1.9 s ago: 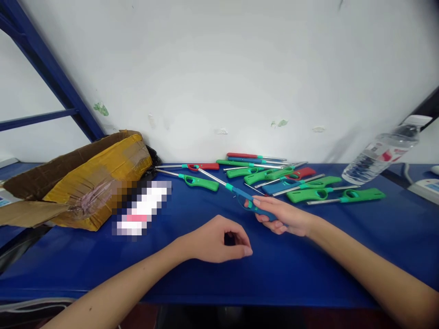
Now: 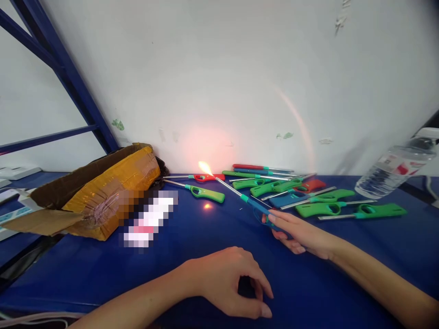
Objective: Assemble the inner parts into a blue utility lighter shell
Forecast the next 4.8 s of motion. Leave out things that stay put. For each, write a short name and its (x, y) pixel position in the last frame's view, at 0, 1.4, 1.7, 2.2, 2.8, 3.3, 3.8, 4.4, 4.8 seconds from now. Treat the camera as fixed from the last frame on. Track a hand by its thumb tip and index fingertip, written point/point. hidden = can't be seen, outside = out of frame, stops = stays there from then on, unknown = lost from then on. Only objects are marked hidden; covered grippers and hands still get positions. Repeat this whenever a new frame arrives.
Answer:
blue utility lighter: (258, 207) (240, 216) (239, 215) (241, 219) (242, 220) (245, 220) (243, 213) (245, 218) (241, 212)
tiny silver screw: (241, 209) (241, 209) (241, 209) (241, 209) (241, 209) (246, 198) (259, 201) hidden hidden
left hand: outside/(276, 307) (231, 218)/(239, 209) (231, 219)/(237, 209) (229, 219)/(236, 212) (227, 218)/(236, 213) (241, 227)/(244, 214) (240, 219)/(243, 211) (243, 224)/(246, 210) (236, 217)/(240, 208)
right hand: (265, 214)/(264, 224) (249, 222)/(247, 223) (249, 220)/(246, 214) (263, 201)/(260, 199) (243, 212)/(241, 208) (247, 198)/(245, 201) (261, 202)/(257, 204) (251, 202)/(247, 202) (260, 199)/(257, 200)

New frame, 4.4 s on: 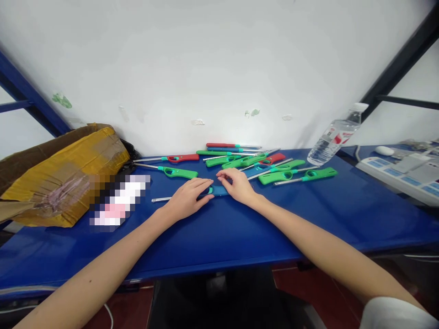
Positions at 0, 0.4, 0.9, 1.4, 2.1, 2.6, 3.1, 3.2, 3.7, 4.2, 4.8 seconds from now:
blue utility lighter: (214, 191) (211, 187) (211, 189) (209, 191) (210, 191) (210, 190) stops
small purple-handled screwdriver: (227, 173) (227, 173) (227, 173) (227, 173) (227, 173) (227, 173) (227, 173) (236, 180) (239, 183) (236, 172) (222, 153)
left hand: (213, 196)/(216, 184) (207, 192)/(211, 183) (207, 194)/(213, 186) (205, 196)/(211, 188) (206, 195)/(211, 187) (207, 195)/(212, 187) (204, 194)/(208, 186) stops
right hand: (220, 177)/(217, 177) (227, 173)/(225, 175) (224, 179)/(224, 181) (231, 182)/(230, 186) (234, 187)/(229, 189) (233, 185)/(228, 188) (240, 175)/(236, 174) (240, 178)/(238, 178) (241, 184)/(239, 183) (239, 175)/(238, 175) (227, 136)/(226, 140)

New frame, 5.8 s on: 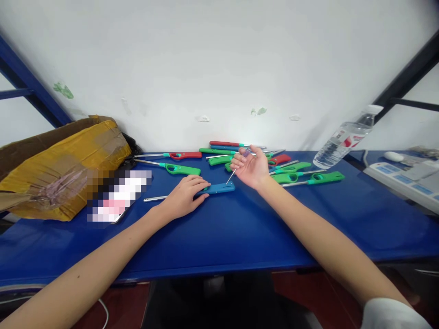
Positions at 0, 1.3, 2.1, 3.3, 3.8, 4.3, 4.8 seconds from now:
right hand: (248, 145)/(247, 152) (247, 139)/(250, 153) (247, 140)/(250, 155) (239, 160)/(245, 161) (242, 150)/(240, 158) (243, 155)/(241, 158) (243, 145)/(244, 158)

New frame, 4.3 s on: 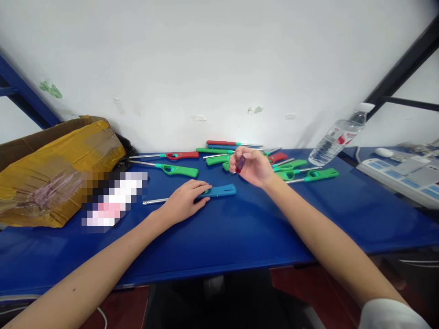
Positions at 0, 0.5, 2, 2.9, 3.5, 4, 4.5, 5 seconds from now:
right hand: (241, 155)/(240, 158) (241, 145)/(243, 158) (239, 148)/(244, 153) (237, 150)/(238, 156) (238, 154)/(239, 156) (241, 141)/(237, 153) (238, 150)/(241, 154) (240, 140)/(236, 154)

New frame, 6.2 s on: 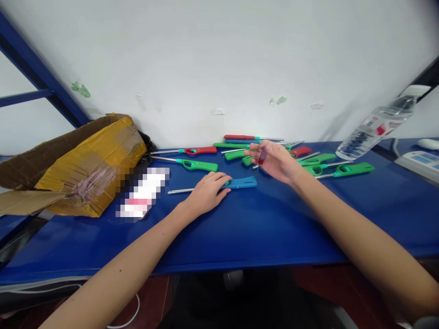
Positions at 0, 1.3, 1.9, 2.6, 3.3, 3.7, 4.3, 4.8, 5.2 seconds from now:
right hand: (265, 145)/(264, 150) (262, 144)/(259, 150) (267, 140)/(260, 150) (267, 142)/(262, 148) (267, 148)/(259, 159) (267, 144)/(258, 150) (267, 138)/(257, 143) (265, 143)/(257, 148) (264, 144)/(256, 147)

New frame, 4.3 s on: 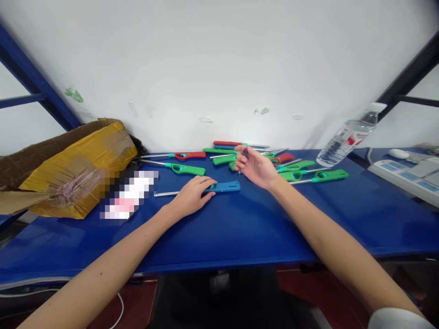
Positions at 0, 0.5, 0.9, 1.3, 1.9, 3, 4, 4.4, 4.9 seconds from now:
blue utility lighter: (217, 187) (217, 187) (217, 187) (217, 188) (217, 188) (217, 188) (208, 187) stops
small purple-handled screwdriver: (244, 161) (241, 165) (241, 165) (242, 166) (242, 164) (242, 165) (242, 171) (241, 177) (229, 174)
left hand: (214, 192)/(219, 184) (214, 192)/(218, 184) (214, 192)/(219, 184) (214, 192)/(219, 184) (215, 193)/(219, 185) (214, 192)/(218, 185) (203, 193)/(206, 180) (192, 197)/(192, 191) (192, 190)/(197, 186)
right hand: (246, 146)/(238, 150) (244, 151)/(238, 155) (243, 152)/(238, 154) (246, 148)/(244, 154) (247, 146)/(241, 153) (244, 149)/(238, 156) (242, 175)/(237, 171) (245, 184)/(241, 175) (224, 192)/(218, 184)

